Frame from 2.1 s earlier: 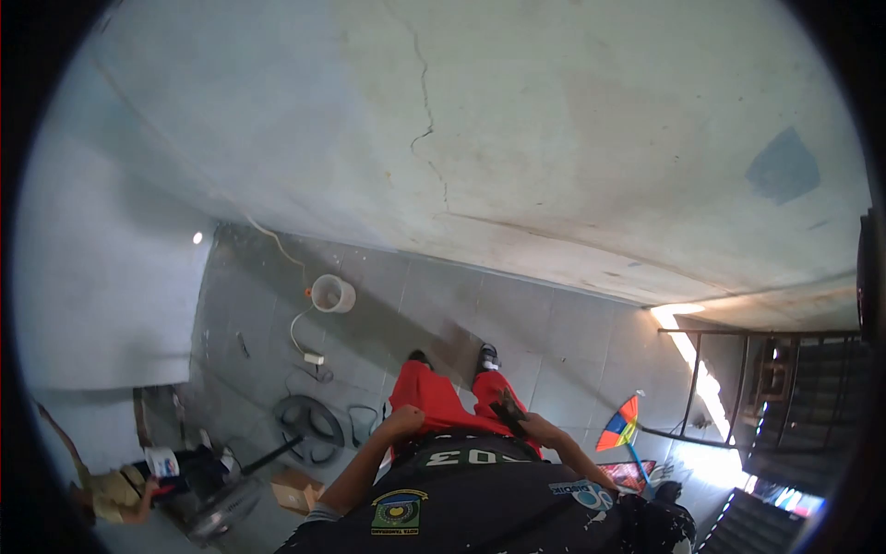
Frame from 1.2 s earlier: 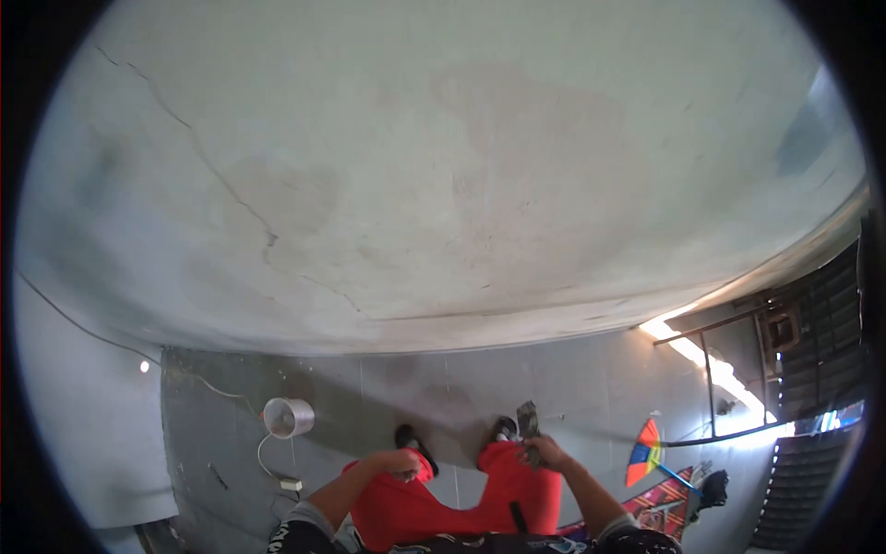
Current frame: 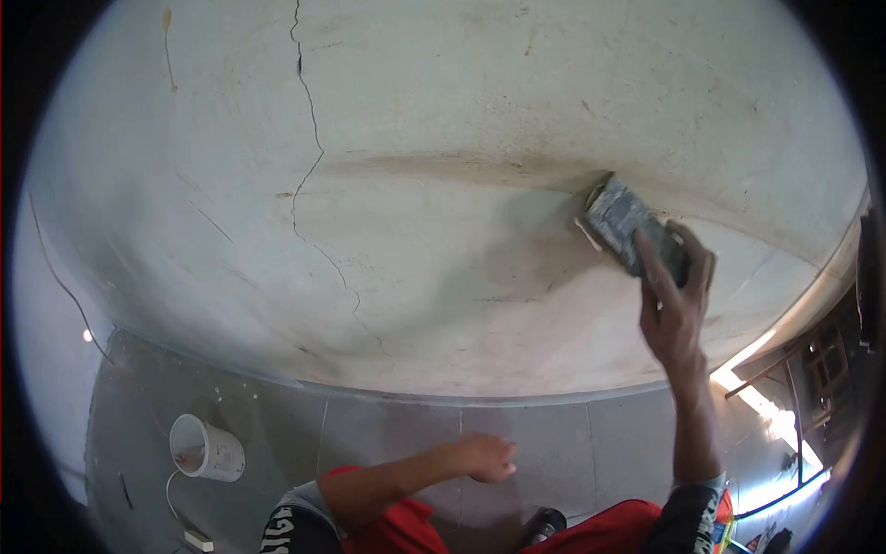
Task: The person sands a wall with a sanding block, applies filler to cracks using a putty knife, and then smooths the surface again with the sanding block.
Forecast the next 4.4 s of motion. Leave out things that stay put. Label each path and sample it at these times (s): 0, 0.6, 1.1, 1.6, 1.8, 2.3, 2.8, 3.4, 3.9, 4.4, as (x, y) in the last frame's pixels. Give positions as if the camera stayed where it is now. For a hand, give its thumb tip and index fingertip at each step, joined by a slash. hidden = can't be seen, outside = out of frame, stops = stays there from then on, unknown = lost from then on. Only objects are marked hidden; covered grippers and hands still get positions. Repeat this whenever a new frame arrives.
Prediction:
gray sanding block: (637, 233) (354, 172) (635, 211) (584, 247) (486, 177) (565, 172) (503, 187) (420, 167) (300, 168) (532, 178)
left hand: (509, 466)/(499, 456) (501, 473)/(495, 464) (497, 476)/(490, 462) (495, 471)/(488, 459) (505, 474)/(495, 466) (495, 472)/(491, 465) (479, 480)/(474, 470) (495, 492)/(490, 478) (481, 495)/(486, 481) (475, 495)/(472, 481)
right hand: (644, 273)/(636, 235) (417, 210)/(373, 173) (621, 239)/(645, 201) (583, 279)/(581, 240) (536, 228)/(492, 181) (586, 211)/(547, 168) (534, 223)/(485, 181) (482, 203)/(424, 166) (374, 191)/(312, 171) (561, 224)/(519, 175)

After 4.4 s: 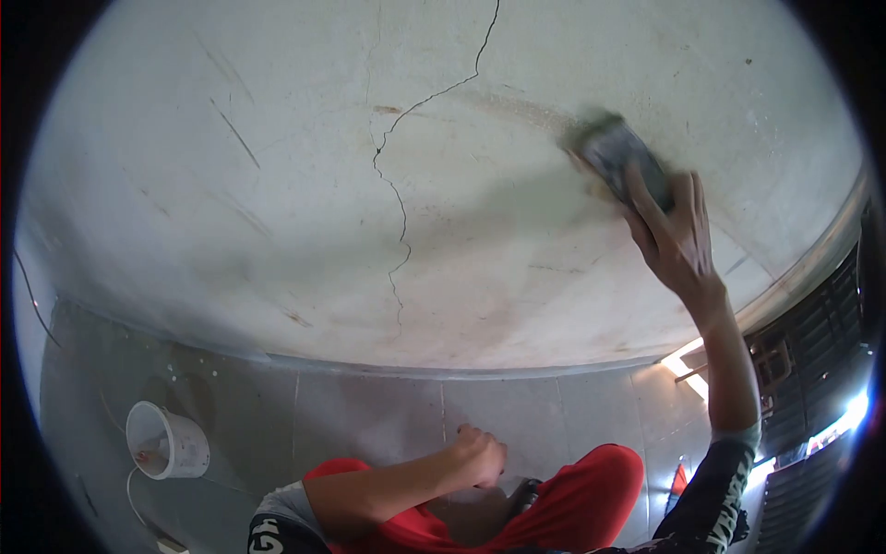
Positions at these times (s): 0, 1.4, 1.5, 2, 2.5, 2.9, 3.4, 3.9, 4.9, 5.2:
gray sanding block: (626, 165) (553, 363) (550, 360) (554, 364) (550, 365) (549, 351) (734, 259) (701, 196) (592, 181) (603, 181)
left hand: (496, 469)/(487, 455) (556, 404)/(560, 373) (546, 398)/(552, 368) (544, 366)/(534, 370) (554, 354)/(547, 348) (551, 356)/(542, 344) (562, 378)/(557, 363) (541, 386)/(540, 369) (553, 410)/(554, 394) (553, 407)/(552, 392)
right hand: (634, 208)/(625, 160) (565, 389)/(564, 342) (566, 394)/(558, 358) (568, 378)/(570, 381) (562, 376)/(558, 374) (553, 375)/(550, 369) (729, 269)/(745, 243) (655, 203)/(713, 191) (513, 229)/(613, 167) (582, 241)/(642, 183)

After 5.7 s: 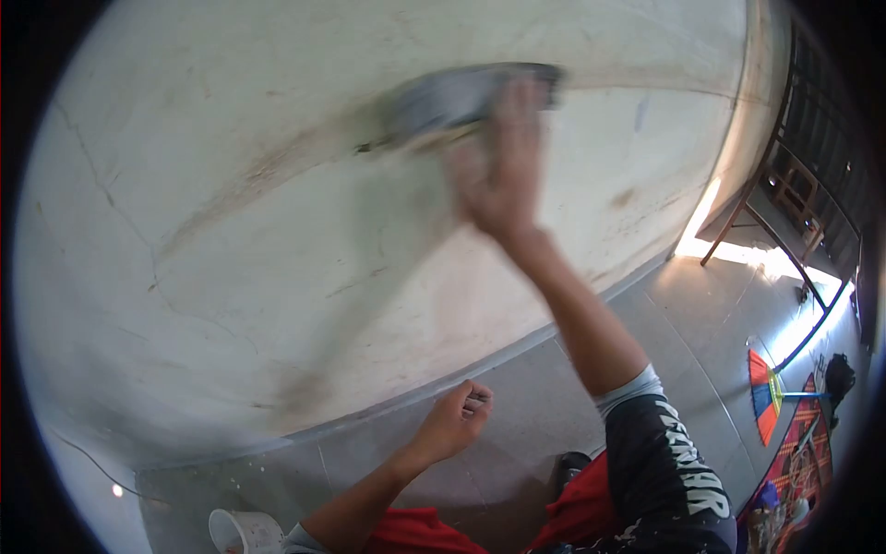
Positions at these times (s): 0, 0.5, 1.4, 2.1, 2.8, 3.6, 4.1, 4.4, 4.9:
gray sanding block: (475, 96) (600, 100) (510, 174) (512, 173) (361, 272) (290, 286) (254, 316) (135, 243) (123, 232)
left hand: (487, 407)/(485, 396) (465, 440)/(458, 427) (464, 450)/(455, 430) (459, 449)/(449, 435) (464, 461)/(453, 449) (446, 469)/(452, 457) (444, 479)/(456, 461) stops
right hand: (452, 150)/(504, 90) (564, 118)/(600, 98) (477, 215)/(528, 170) (471, 205)/(529, 162) (347, 323)/(359, 262) (304, 325)/(268, 272) (265, 339)/(228, 296) (173, 285)/(124, 259) (168, 278)/(124, 262)

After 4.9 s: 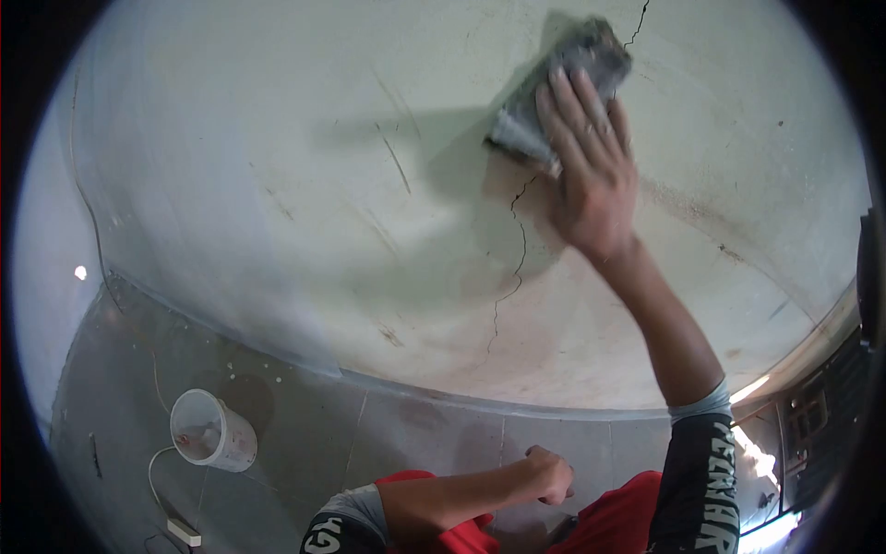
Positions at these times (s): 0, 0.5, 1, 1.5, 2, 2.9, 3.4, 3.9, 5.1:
gray sanding block: (559, 94) (522, 64) (496, 19) (475, 125) (463, 207) (450, 180) outside outside (459, 248)
left hand: (551, 491)/(556, 480) (556, 496)/(555, 481) (549, 502)/(558, 489) (544, 507)/(552, 491) (542, 507)/(550, 488) (550, 510)/(557, 490) (556, 500)/(559, 483) (549, 498)/(552, 484) (539, 502)/(545, 485)
right hand: (539, 176)/(533, 114) (511, 152)/(504, 84) (488, 105)/(483, 36) (460, 201)/(461, 116) (471, 266)/(451, 200) (438, 260)/(439, 182) (427, 46)/outside (445, 86)/outside (471, 305)/(454, 241)

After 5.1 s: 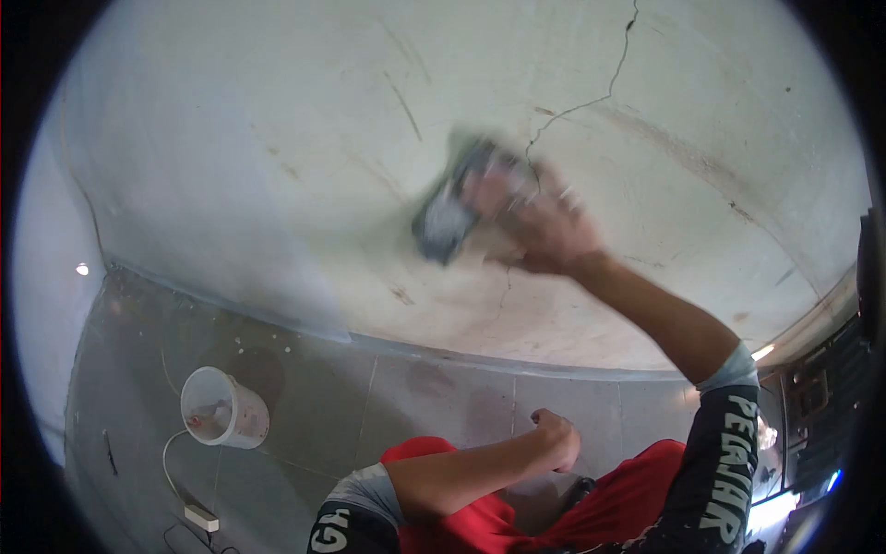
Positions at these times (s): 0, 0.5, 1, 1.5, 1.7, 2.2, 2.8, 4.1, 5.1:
gray sanding block: (471, 198) (524, 281) (605, 204) (612, 237) (602, 228) (786, 225) (762, 202) (677, 189) (742, 203)
left hand: (554, 462)/(559, 445) (578, 457)/(568, 440) (593, 427)/(579, 414) (586, 287)/(610, 248) (550, 277)/(568, 234) (750, 268)/(781, 239) (721, 243)/(757, 214) (641, 255)/(685, 205) (707, 257)/(744, 224)
right hand: (484, 257)/(466, 191) (525, 321)/(522, 276) (590, 258)/(617, 201) (619, 278)/(633, 244) (643, 286)/(667, 255) (586, 327)/(592, 301) (549, 370)/(539, 360) (550, 370)/(543, 366) (547, 372)/(540, 369)

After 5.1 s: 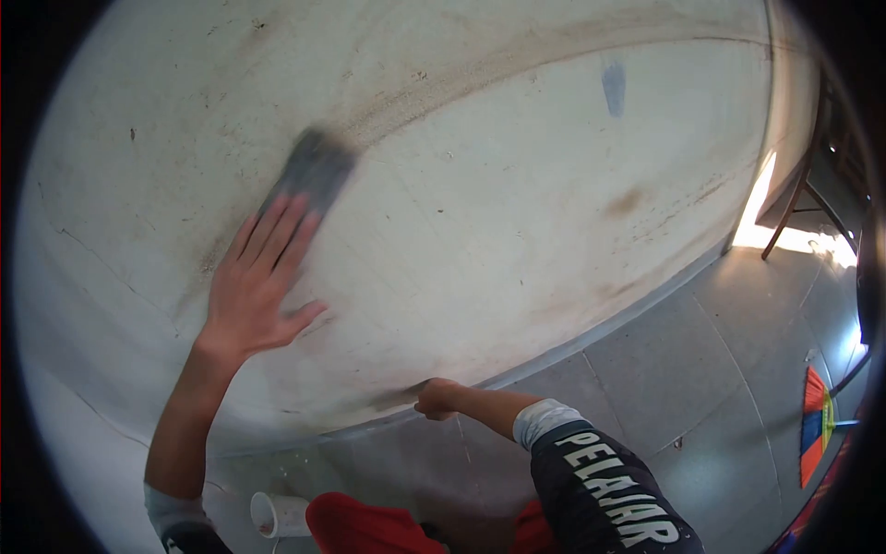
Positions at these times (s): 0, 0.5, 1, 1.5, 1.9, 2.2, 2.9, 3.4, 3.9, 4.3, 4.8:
gray sanding block: (300, 188) (392, 166) (547, 49) (305, 248) (542, 98) (325, 286) (419, 246) (567, 162) (385, 286) (633, 127) (477, 243)
left hand: (318, 296)/(314, 210) (401, 279)/(401, 184) (531, 160)/(551, 62) (329, 319)/(321, 252) (525, 221)/(543, 127) (347, 348)/(341, 290) (414, 326)/(420, 261) (551, 258)/(577, 179) (401, 347)/(403, 290) (618, 215)/(638, 149) (479, 316)/(489, 253)

